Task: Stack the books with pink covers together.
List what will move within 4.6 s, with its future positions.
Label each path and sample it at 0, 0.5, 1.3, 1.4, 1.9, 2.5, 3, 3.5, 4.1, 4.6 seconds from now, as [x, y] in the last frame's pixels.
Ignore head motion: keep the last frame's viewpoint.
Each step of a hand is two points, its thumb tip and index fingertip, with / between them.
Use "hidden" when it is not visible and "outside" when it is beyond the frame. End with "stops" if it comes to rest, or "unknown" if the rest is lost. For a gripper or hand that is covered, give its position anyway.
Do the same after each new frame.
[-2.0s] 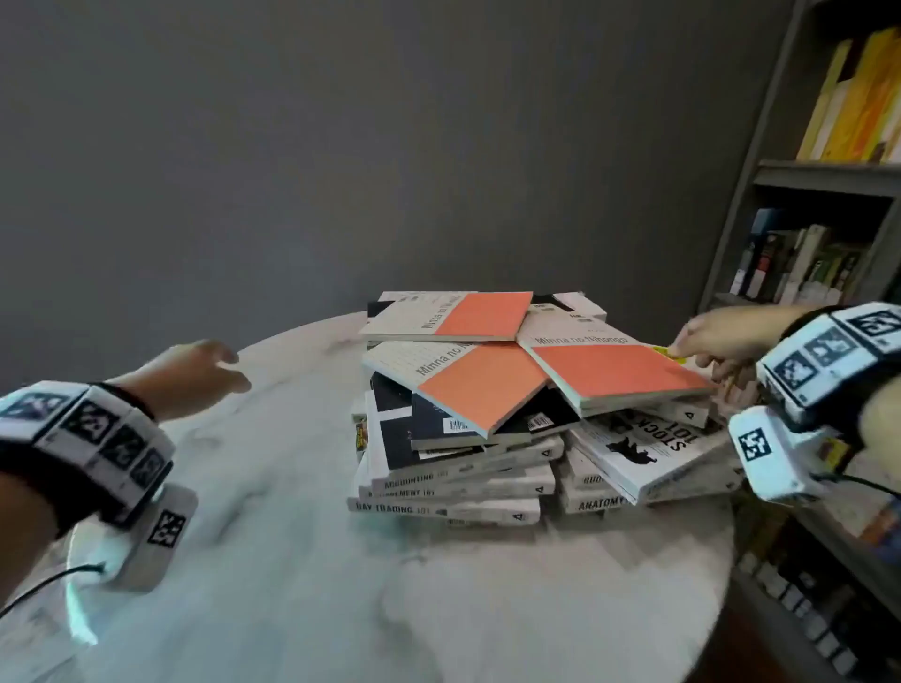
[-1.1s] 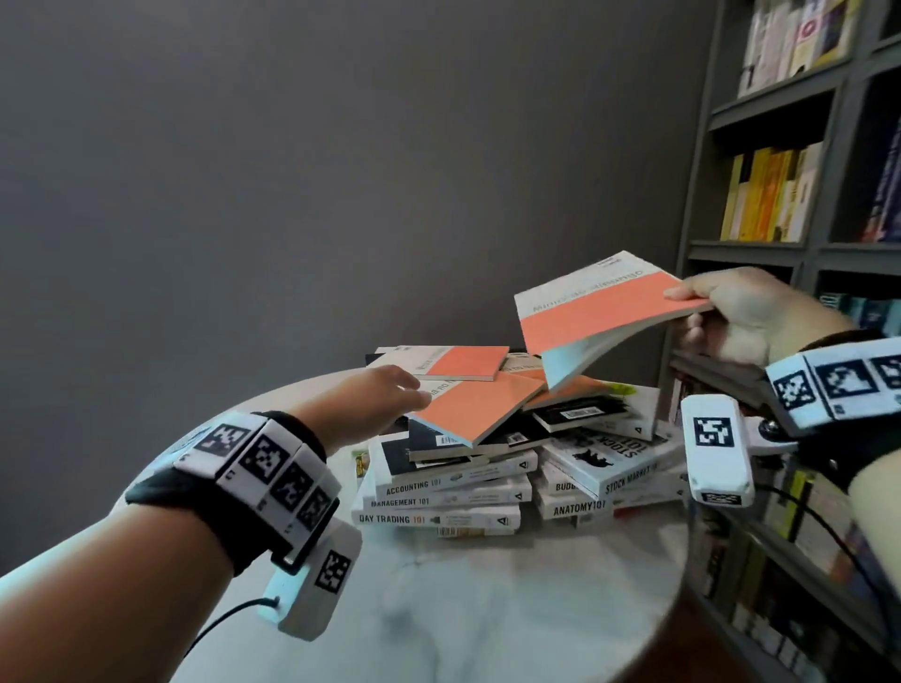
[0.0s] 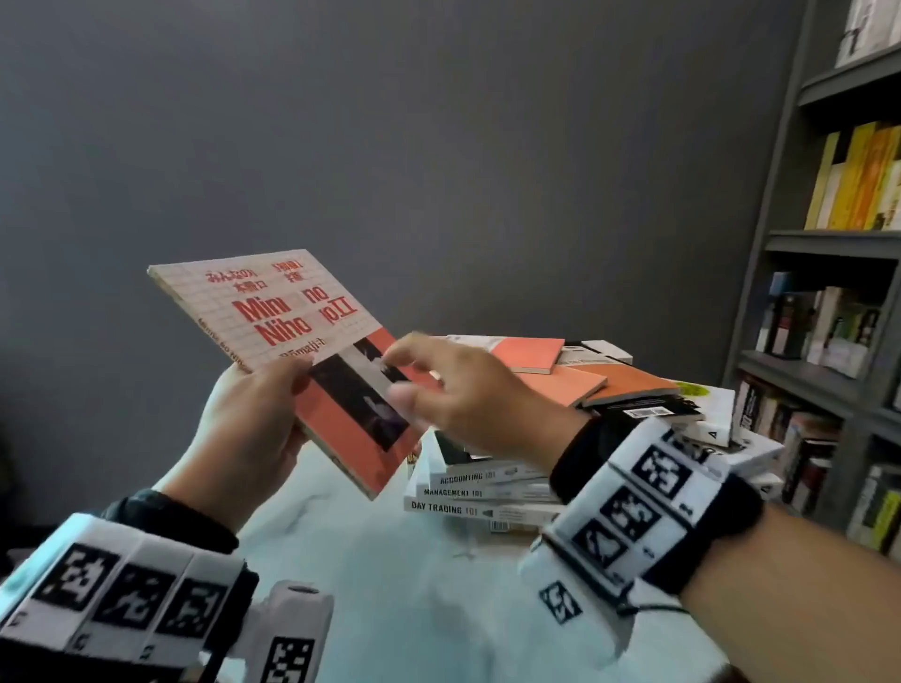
pink Minna no Nihongo II book with tape strip: [307, 359] [301, 425] [316, 448] [316, 447] [318, 448] [319, 448] [302, 462] [420, 541] [438, 544] [418, 532]
pink Minna no Nihongo II book: [507, 352] [479, 352] [484, 360] [475, 362] [483, 369] [474, 401] [494, 281] [446, 390] [437, 416] [411, 408]
left hand: [307, 361]/[315, 335] [287, 422]/[297, 395] [303, 415]/[304, 403] [301, 416]/[302, 404] [304, 422]/[306, 409] [300, 431]/[302, 415] [275, 430]/[273, 414] [376, 514]/[384, 460] [403, 508]/[386, 450] [397, 544]/[400, 479]
right hand: [382, 381]/[373, 360] [506, 356]/[519, 355] [498, 416]/[516, 399] [494, 410]/[509, 393] [467, 431]/[513, 428] [489, 438]/[487, 436] [563, 332]/[549, 327] [518, 526]/[496, 504] [494, 539]/[494, 466] [510, 469]/[467, 473]

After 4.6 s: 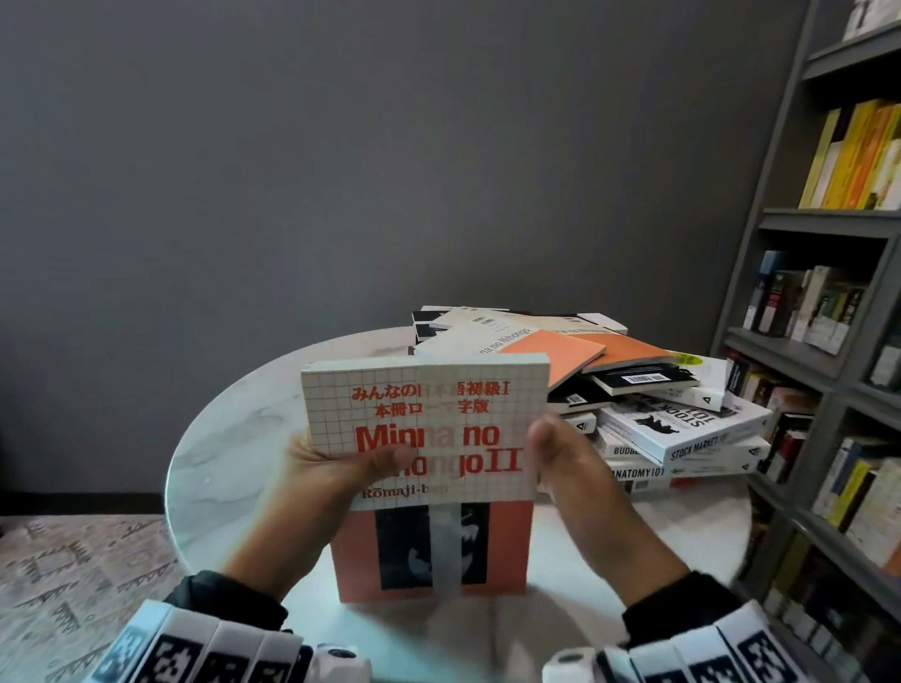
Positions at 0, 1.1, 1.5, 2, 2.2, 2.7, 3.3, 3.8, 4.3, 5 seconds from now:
pink Minna no Nihongo II book with tape strip: [429, 482] [398, 470] [400, 466] [426, 471] [436, 475] [446, 477] stops
pink Minna no Nihongo II book: [427, 359] [395, 353] [396, 348] [424, 353] [435, 354] [447, 355] stops
pink Minna no Nihongo II book: [521, 346] [524, 354] [509, 292] [507, 344] [446, 336] [449, 349] stops
salmon-pink Minna no Nihongo I book: [617, 346] [617, 346] [617, 346] [617, 346] [617, 346] [617, 346] [566, 335] [575, 332] [549, 314] [522, 294]
left hand: [417, 486]/[414, 430] [386, 471]/[387, 419] [384, 471]/[388, 417] [413, 471]/[414, 420] [418, 447]/[403, 411] [435, 468]/[423, 420] [432, 476]/[433, 433] stops
right hand: [527, 417]/[478, 426] [525, 382]/[516, 400] [586, 327]/[567, 311] [567, 443]/[545, 401] [533, 452]/[494, 454] [506, 473]/[491, 424] [579, 320]/[572, 332] [575, 377]/[581, 386] [598, 330]/[589, 329] [624, 394]/[618, 371]

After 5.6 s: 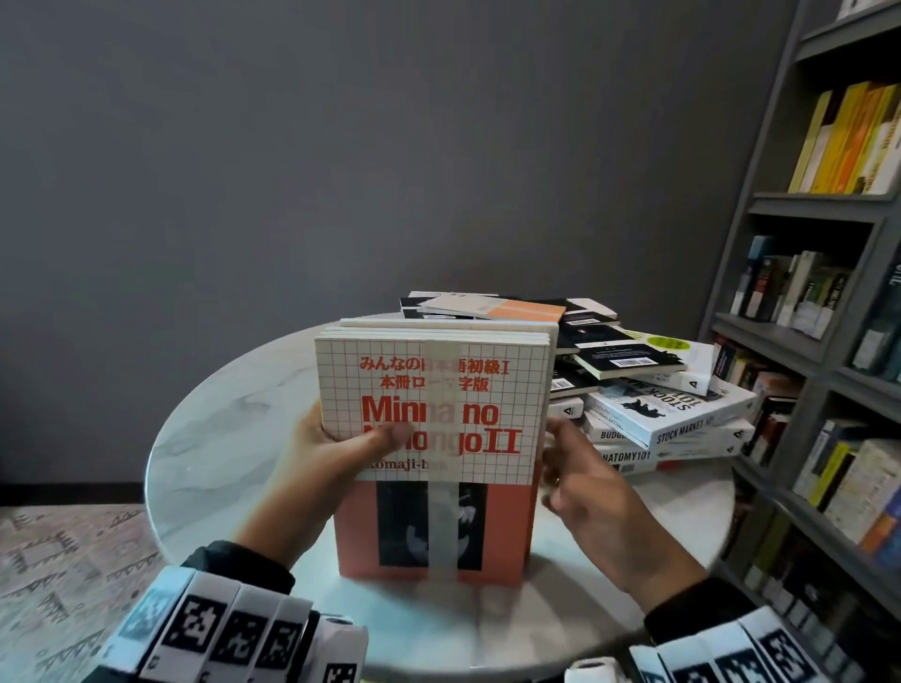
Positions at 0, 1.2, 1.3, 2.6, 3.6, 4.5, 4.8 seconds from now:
pink Minna no Nihongo II book with tape strip: [434, 462] [298, 413] [293, 405] [285, 383] [288, 392] [284, 399] [294, 425]
pink Minna no Nihongo II book: [434, 334] [288, 303] [282, 297] [276, 290] [277, 295] [273, 298] [279, 313]
pink Minna no Nihongo II book: [434, 328] [290, 299] [283, 293] [276, 286] [279, 289] [273, 292] [280, 308]
salmon-pink Minna no Nihongo I book: [448, 324] [288, 292] [281, 288] [273, 279] [276, 283] [270, 286] [279, 300]
pale peach Minna no Nihongo I book: [493, 307] [493, 307] [493, 307] [474, 309] [465, 328] [478, 277] [580, 209]
left hand: [416, 450]/[407, 400] [276, 388]/[276, 345] [272, 377]/[271, 340] [261, 354]/[265, 331] [268, 353]/[267, 330] [268, 354]/[261, 331] [276, 380]/[269, 352]
right hand: [549, 500]/[507, 433] [483, 262]/[486, 267] [477, 263]/[490, 264] [487, 335]/[508, 330] [466, 377]/[498, 354] [546, 275]/[537, 268] [661, 253]/[638, 244]

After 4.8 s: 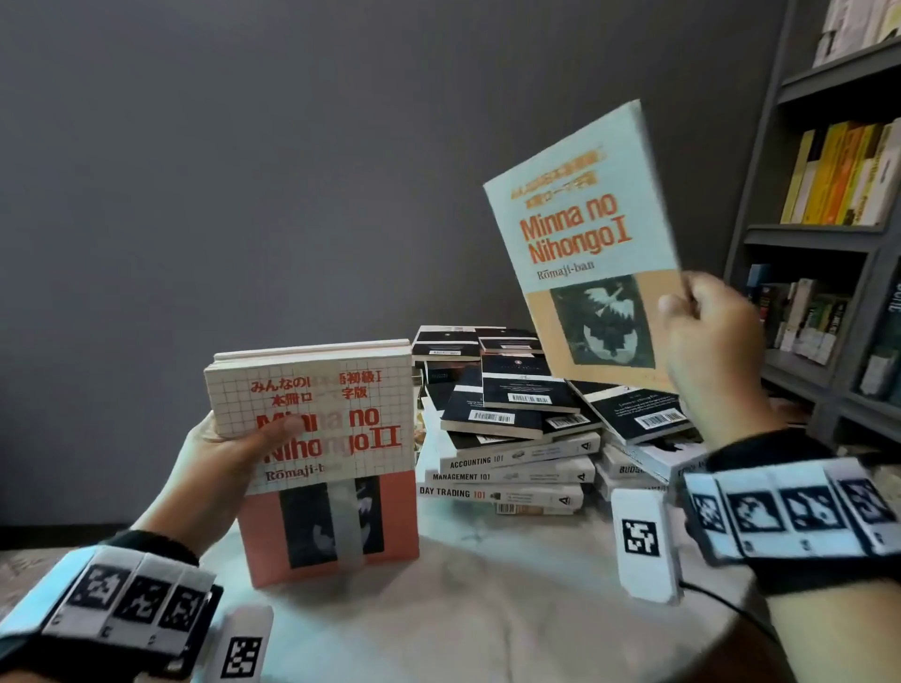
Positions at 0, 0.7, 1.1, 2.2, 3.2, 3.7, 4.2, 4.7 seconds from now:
pink Minna no Nihongo II book with tape strip: [322, 469] [463, 526] [465, 530] [375, 465] [304, 506] [302, 507] [306, 504] [309, 488]
pink Minna no Nihongo II book: [308, 359] [543, 453] [500, 430] hidden [253, 599] [249, 609] [256, 607] [262, 576]
pink Minna no Nihongo II book: [310, 353] [542, 443] [500, 421] hidden [253, 605] [249, 616] [255, 615] [262, 582]
salmon-pink Minna no Nihongo I book: [311, 348] [541, 435] [501, 414] hidden [253, 611] [249, 622] [255, 621] [262, 588]
pale peach Minna no Nihongo I book: [591, 253] [480, 366] [475, 381] hidden [270, 613] [263, 620] [266, 625] [268, 592]
left hand: [308, 425]/[297, 396] [453, 497]/[418, 427] [444, 543]/[442, 487] [372, 544]/[370, 492] [298, 520]/[243, 543] [298, 531]/[246, 523] [256, 594]/[280, 491] [258, 586]/[281, 481]
right hand: [672, 295]/[650, 287] [567, 493]/[540, 493] [514, 569]/[508, 499] [403, 529]/[422, 484] [325, 530]/[333, 543] [314, 578]/[333, 547] [359, 582]/[361, 494] [353, 538]/[357, 504]

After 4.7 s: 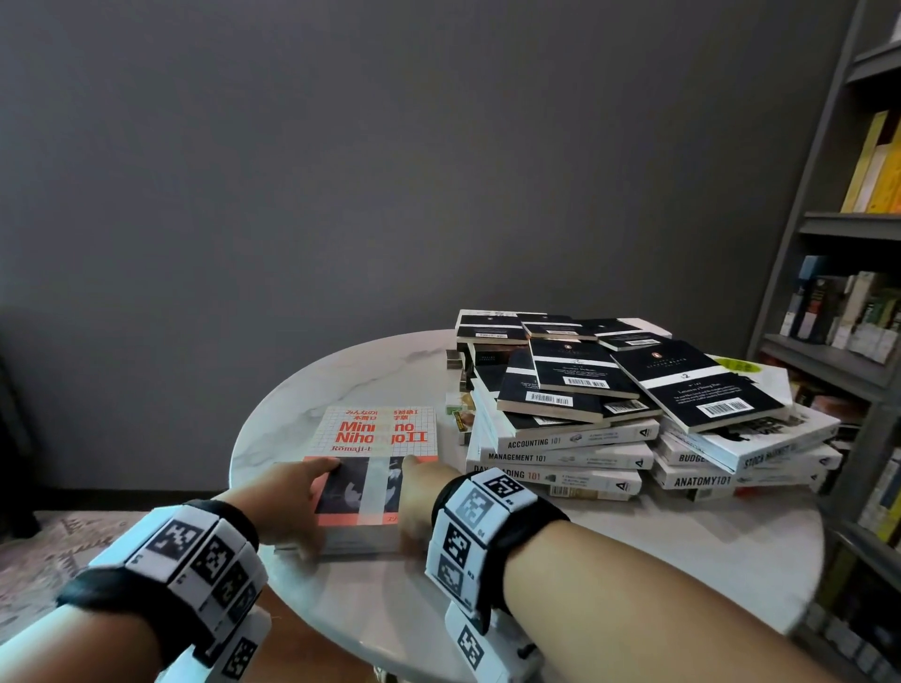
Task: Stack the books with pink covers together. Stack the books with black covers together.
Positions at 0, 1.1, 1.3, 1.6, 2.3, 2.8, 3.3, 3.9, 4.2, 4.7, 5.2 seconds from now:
pink Minna no Nihongo II book: [358, 535] [430, 533] stops
pink Minna no Nihongo II book: [358, 541] [430, 538] stops
salmon-pink Minna no Nihongo I book: [358, 546] [431, 543] stops
pale peach Minna no Nihongo I book: [358, 552] [431, 549] stops
black Penguin paperback with white band: [580, 368] [580, 368] [580, 368] [578, 369] [593, 412] [575, 537] [545, 562] [535, 552] [537, 557] stops
black Penguin paperback with white band: [543, 390] [543, 390] [543, 390] [543, 390] [543, 390] [543, 390] [543, 390] [554, 386] [556, 388] [584, 473] [538, 496]
left hand: [321, 551]/[337, 453] [471, 483]/[452, 397] [503, 452]/[485, 388] [538, 445]/[519, 392] [564, 466]/[552, 426] [584, 579]/[509, 495] [547, 605]/[513, 564] [528, 577]/[514, 564] [525, 582]/[515, 560] [528, 586]/[472, 514] [537, 605]/[507, 546]
right hand: [411, 510]/[412, 479] [539, 420]/[567, 357] [553, 439]/[569, 370] [601, 430]/[578, 381] [678, 413]/[677, 382] [653, 524]/[655, 497] [624, 511]/[604, 500] [573, 394]/[581, 416] [608, 395]/[609, 397] [649, 473]/[642, 464] [627, 488]/[600, 483]

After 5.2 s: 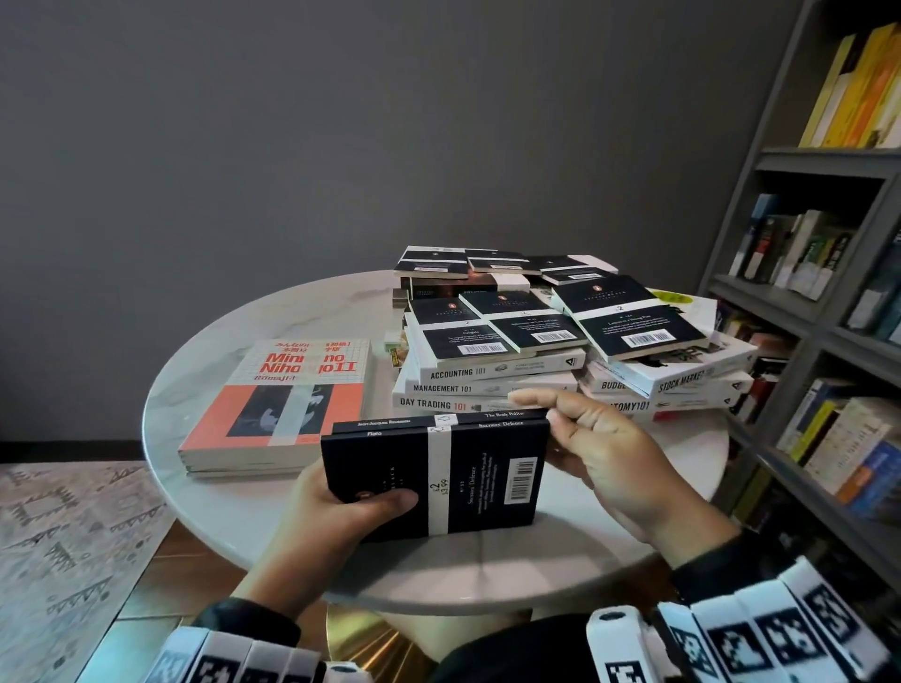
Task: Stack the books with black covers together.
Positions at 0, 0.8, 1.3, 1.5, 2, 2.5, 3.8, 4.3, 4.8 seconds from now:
black Penguin paperback with white band: [438, 480] [441, 482] [442, 480] [444, 483] [445, 427] stops
black Penguin paperback with white band: [625, 314] [628, 316] [674, 290] [577, 346] [447, 486] stops
black Penguin paperback with white band: [522, 320] [522, 320] [522, 320] [522, 320] [522, 320] [522, 320] [519, 319] [520, 321] [527, 296]
left hand: [432, 522]/[413, 470] [420, 519]/[408, 461] [411, 502]/[407, 474] [429, 514]/[402, 458] [428, 523]/[411, 451] [406, 503]/[388, 434] [423, 502]/[405, 460] [412, 508]/[405, 459] [413, 509]/[403, 455]
right hand: [536, 411]/[507, 406] [671, 336]/[681, 333] [736, 356]/[759, 331] [656, 395]/[669, 368] [523, 457]/[547, 432] [483, 480]/[494, 436] [548, 336]/[575, 331] [555, 342]/[577, 326] [583, 354]/[581, 326]

